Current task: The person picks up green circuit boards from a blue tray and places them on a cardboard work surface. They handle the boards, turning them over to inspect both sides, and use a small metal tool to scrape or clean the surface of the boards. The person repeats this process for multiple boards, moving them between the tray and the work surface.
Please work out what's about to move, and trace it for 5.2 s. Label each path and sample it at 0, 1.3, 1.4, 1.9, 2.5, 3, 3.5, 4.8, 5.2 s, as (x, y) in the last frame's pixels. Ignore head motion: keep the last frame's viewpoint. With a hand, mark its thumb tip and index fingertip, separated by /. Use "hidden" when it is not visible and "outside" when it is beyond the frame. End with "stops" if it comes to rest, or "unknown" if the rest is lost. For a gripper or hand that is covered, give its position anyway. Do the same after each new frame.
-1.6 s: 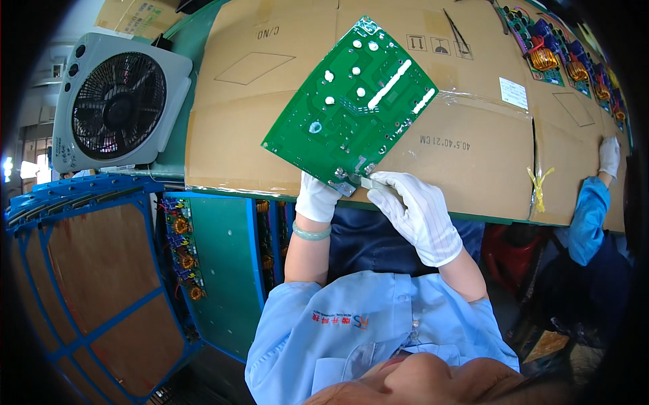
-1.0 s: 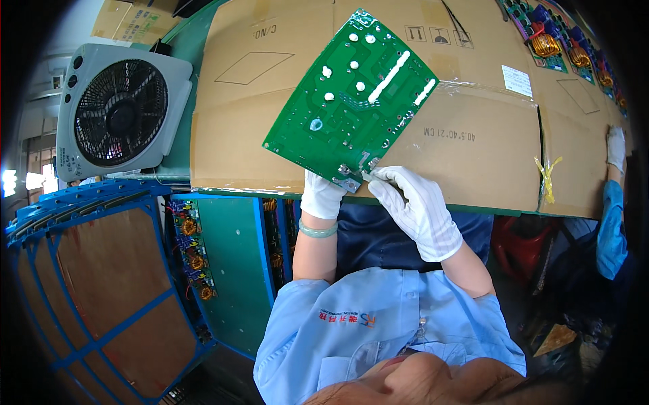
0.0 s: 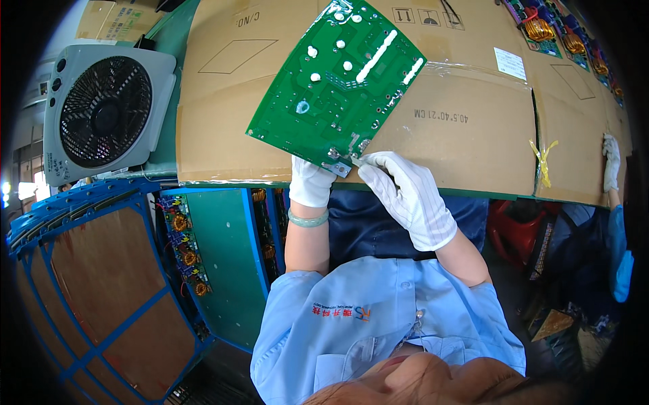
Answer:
green circuit board with copper coil: (337, 86) (335, 86) (336, 85) (344, 95) (337, 95) (335, 91) (341, 90) (320, 102) (328, 103)
small metal scraper blade: (358, 161) (467, 133) (464, 136) (458, 140) (454, 139) (454, 139) (456, 140) (464, 134) (459, 133)
left hand: (307, 129)/(323, 108) (301, 108)/(330, 78) (299, 109)/(327, 78) (305, 127)/(323, 105) (312, 140)/(318, 118) (317, 138)/(321, 114) (295, 130)/(316, 107) (300, 113)/(327, 76) (302, 116)/(332, 86)
right hand: (362, 173)/(371, 165) (454, 138)/(467, 104) (454, 139)/(467, 105) (449, 144)/(460, 111) (450, 144)/(458, 114) (450, 144)/(456, 114) (453, 144)/(457, 116) (456, 135)/(460, 113) (455, 136)/(457, 115)

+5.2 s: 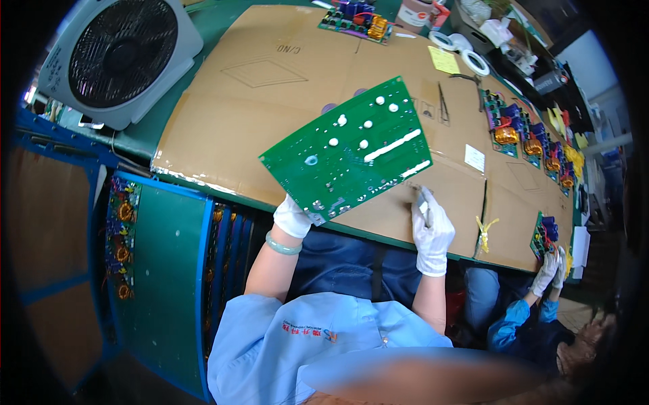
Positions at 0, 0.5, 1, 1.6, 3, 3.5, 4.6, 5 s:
green circuit board with copper coil: (350, 152) (342, 146) (151, 288) (166, 331) (126, 312) stops
green circuit board with copper coil: (502, 124) (502, 124) (502, 124) (502, 124) (502, 124) (502, 124) (434, 192) (423, 205)
small metal scraper blade: (422, 204) (427, 195) (440, 186) (451, 174) (452, 172) (479, 205) (430, 238) (439, 237)
left hand: (309, 154)/(341, 138) (301, 156)/(329, 142) (166, 295)/(164, 300) (182, 338)/(169, 349) (140, 206)/(126, 201) (357, 181)/(356, 179) (345, 190)/(347, 185) (389, 244)/(394, 223)
right hand: (417, 205)/(425, 189) (425, 196)/(431, 183) (431, 188)/(440, 175) (443, 177)/(450, 166) (447, 180)/(453, 169) (471, 206)/(479, 193) (410, 232)/(440, 209) (456, 193)/(462, 183)

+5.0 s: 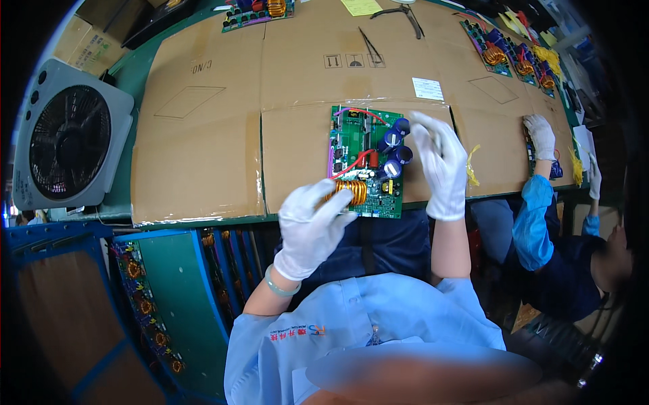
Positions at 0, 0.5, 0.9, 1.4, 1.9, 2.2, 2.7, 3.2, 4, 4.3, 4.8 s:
green circuit board with copper coil: (366, 162) (356, 166) (352, 163) (357, 163) (348, 167) (346, 168) (345, 170) (351, 170) (349, 172) (365, 189) (367, 192)
small metal scraper blade: (408, 188) (420, 182) (430, 137) (432, 202) (437, 202) (442, 202) (431, 207) (419, 206) (415, 203) (436, 222) (433, 229)
left hand: (354, 214)/(347, 191) (322, 164)/(334, 138) (356, 179)/(360, 151) (311, 195)/(319, 183) (318, 198)/(325, 188) (320, 200)/(328, 186) (268, 166)/(269, 149) (250, 168)/(248, 159) (253, 168)/(252, 160) (253, 168)/(252, 161) (320, 200)/(315, 166)
right hand: (406, 134)/(410, 121) (399, 173)/(400, 157) (402, 147)/(392, 130) (415, 195)/(401, 191) (416, 193)/(406, 194) (417, 194)/(411, 194) (406, 196)/(424, 177) (396, 194)/(404, 172) (391, 198)/(403, 176) (405, 216)/(421, 195) (405, 229)/(420, 207)

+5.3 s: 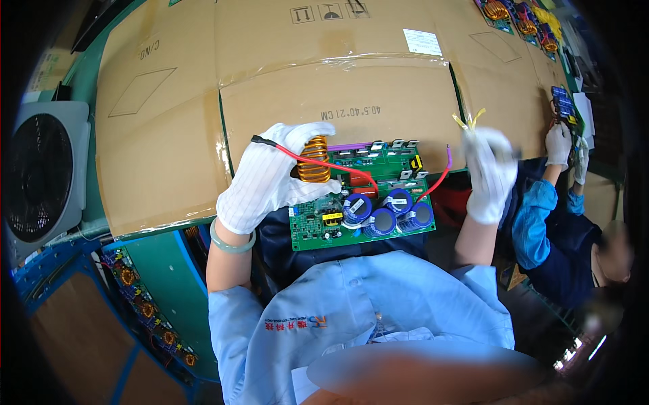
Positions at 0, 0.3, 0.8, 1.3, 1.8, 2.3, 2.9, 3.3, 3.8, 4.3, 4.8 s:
small metal scraper blade: (506, 155) (352, 133) (338, 115) (339, 114) (337, 113) (362, 128) (391, 122) (388, 113) (392, 122) (381, 154) (375, 131)
left hand: (331, 187)/(326, 132) (336, 183)/(320, 125) (337, 179)/(320, 121) (335, 177)/(319, 120) (328, 176)/(318, 121) (323, 179)/(315, 124) (334, 180)/(317, 122) (329, 180)/(316, 123) (327, 183)/(314, 124) (321, 188)/(307, 130) (316, 177)/(299, 125)
right hand: (453, 145)/(451, 135) (353, 154)/(367, 133) (341, 141)/(361, 123) (342, 136)/(361, 125) (344, 131)/(352, 115) (365, 142)/(377, 133) (395, 141)/(401, 129) (387, 132)/(401, 124) (394, 138)/(402, 132) (391, 180)/(397, 162) (379, 166)/(398, 151)

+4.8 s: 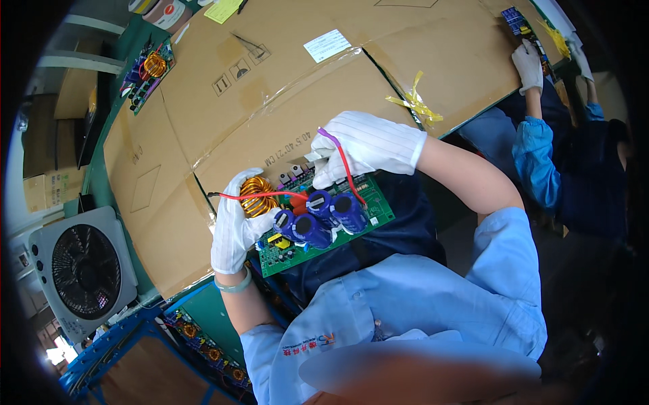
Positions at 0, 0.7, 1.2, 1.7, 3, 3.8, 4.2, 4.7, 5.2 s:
green circuit board with copper coil: (316, 215) (304, 198) (312, 195) (290, 169) (300, 180) (308, 186) (271, 165) (291, 174) (287, 173)
small metal scraper blade: (307, 157) (335, 116) (363, 128) (407, 125) (373, 195) (399, 153) (377, 133) (383, 132) (391, 135)
left hand: (284, 213)/(256, 175) (269, 199)/(258, 167) (280, 199)/(261, 167) (261, 182)/(239, 162) (254, 205)/(240, 188) (278, 200)/(263, 179) (222, 199)/(238, 186) (239, 192)/(252, 186) (228, 198)/(250, 194)
right hand: (321, 187)/(342, 162) (338, 157)/(350, 145) (374, 149)/(360, 132) (382, 135)/(375, 112) (355, 194)/(350, 171) (379, 170)/(378, 144) (355, 154)/(348, 137) (361, 157)/(354, 136) (364, 147)/(365, 122)

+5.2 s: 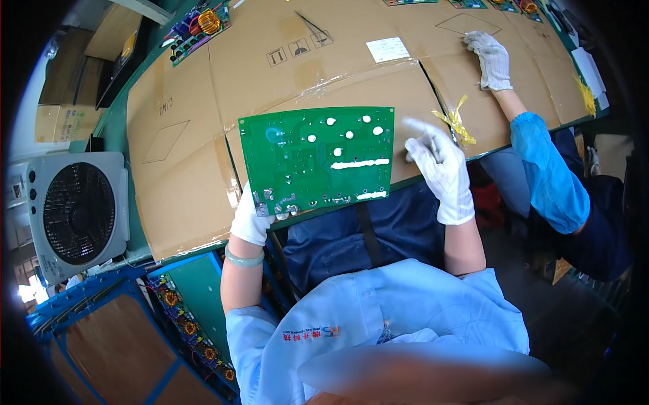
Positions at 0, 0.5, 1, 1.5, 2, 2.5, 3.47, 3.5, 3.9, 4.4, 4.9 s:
small metal scraper blade: (430, 145) (362, 158) (368, 144) (369, 142) hidden hidden (366, 145) (370, 144) (420, 162) (429, 155) (469, 144)
left hand: (253, 169)/(276, 170) (262, 169)/(286, 173) (267, 168)/(287, 174) (259, 169)/(286, 174) (265, 168)/(286, 175) (266, 170)/(286, 177) (264, 169)/(284, 177) (265, 169)/(285, 177) (267, 168)/(291, 178) (268, 167)/(290, 175) (245, 183)/(260, 171)
right hand: (404, 150)/(409, 128) (367, 172)/(375, 152) (373, 158)/(377, 142) (385, 152)/(369, 134) (381, 150)/(371, 135) (381, 149)/(369, 135) (387, 147)/(378, 136) (390, 146)/(383, 135) (420, 171)/(420, 158) (425, 168)/(424, 155) (461, 157)/(470, 136)

